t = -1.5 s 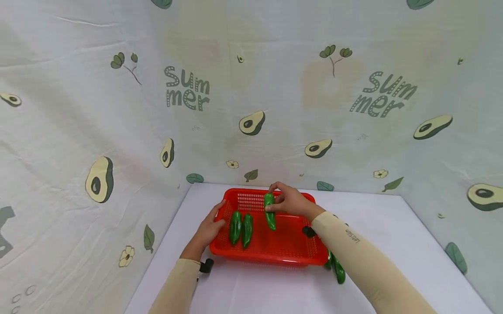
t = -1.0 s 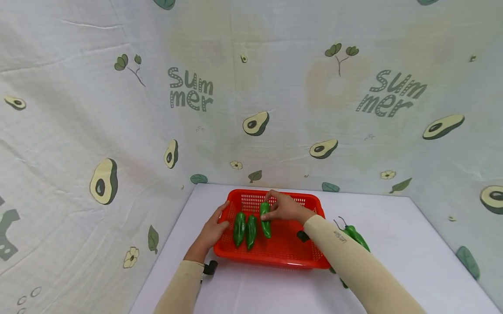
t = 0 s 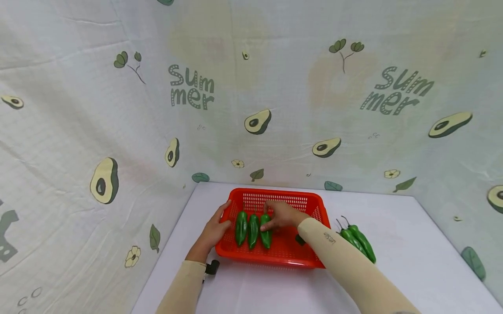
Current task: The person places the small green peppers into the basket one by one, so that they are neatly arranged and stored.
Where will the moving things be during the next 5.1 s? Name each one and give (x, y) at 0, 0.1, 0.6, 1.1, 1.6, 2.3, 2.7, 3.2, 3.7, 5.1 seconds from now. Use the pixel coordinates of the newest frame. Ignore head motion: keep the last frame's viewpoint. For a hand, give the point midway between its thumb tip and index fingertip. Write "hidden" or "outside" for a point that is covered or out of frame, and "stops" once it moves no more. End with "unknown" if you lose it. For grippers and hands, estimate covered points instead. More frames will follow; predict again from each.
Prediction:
small green pepper: (363, 242) (363, 242) (363, 242) (363, 242) (363, 242) (363, 242) (363, 242) (363, 242) (363, 242) (371, 250)
right hand: (264, 225) (264, 225) (263, 225) (273, 220) (323, 214) (373, 233) (371, 234) (370, 238) (370, 240) (369, 243)

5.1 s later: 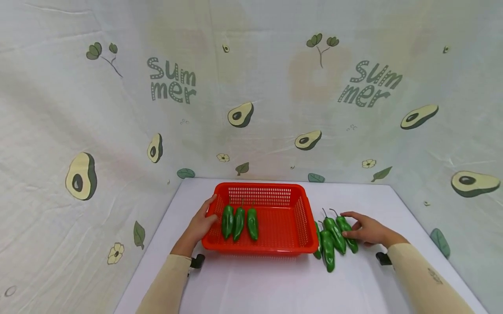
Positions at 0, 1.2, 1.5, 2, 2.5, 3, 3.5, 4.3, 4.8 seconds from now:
small green pepper: (347, 233) (350, 232) (350, 231) (337, 214) (303, 197) (269, 199) (253, 203) (255, 216) (256, 218)
right hand: (347, 229) (352, 228) (353, 228) (340, 212) (305, 193) (269, 195) (253, 199) (255, 212) (256, 214)

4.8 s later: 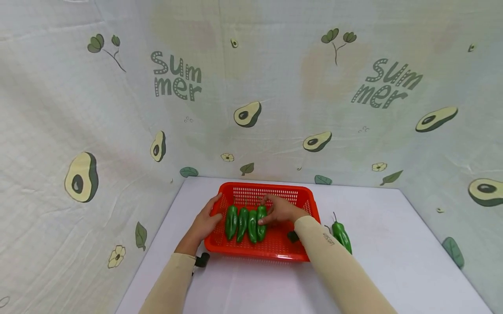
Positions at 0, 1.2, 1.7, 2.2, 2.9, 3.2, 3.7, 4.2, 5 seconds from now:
right hand: (261, 217) (262, 221) (261, 218) (262, 214) (296, 203) (323, 205) (344, 227) (345, 236) (346, 236)

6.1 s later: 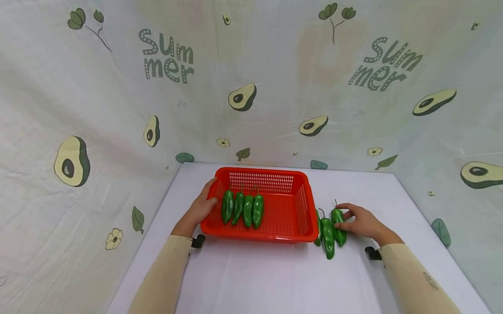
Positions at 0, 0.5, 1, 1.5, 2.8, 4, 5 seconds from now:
small green pepper: (339, 226) (339, 226) (339, 226) (340, 225) (339, 218) (335, 206) (298, 192)
right hand: (339, 220) (338, 220) (338, 220) (341, 217) (339, 210) (336, 197) (299, 184)

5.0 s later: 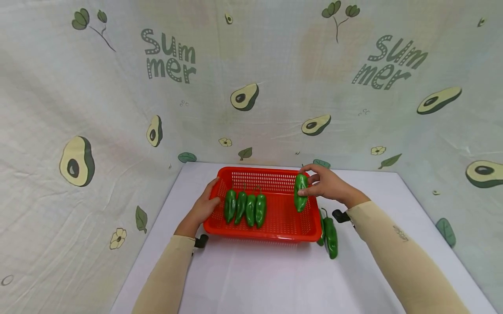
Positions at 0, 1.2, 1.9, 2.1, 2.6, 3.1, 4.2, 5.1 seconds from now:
small green pepper: (301, 192) (271, 202) (271, 210) stops
right hand: (301, 184) (270, 196) (269, 204) (269, 205) (270, 206) (271, 206) (285, 198) (330, 209)

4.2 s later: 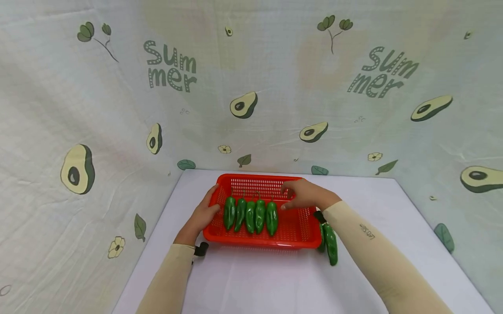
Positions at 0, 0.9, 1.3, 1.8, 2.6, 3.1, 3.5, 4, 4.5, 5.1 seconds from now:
right hand: (284, 204) (328, 214) (336, 227) (335, 238) (331, 240) (330, 240) (329, 244) (329, 245) (334, 245) (338, 240)

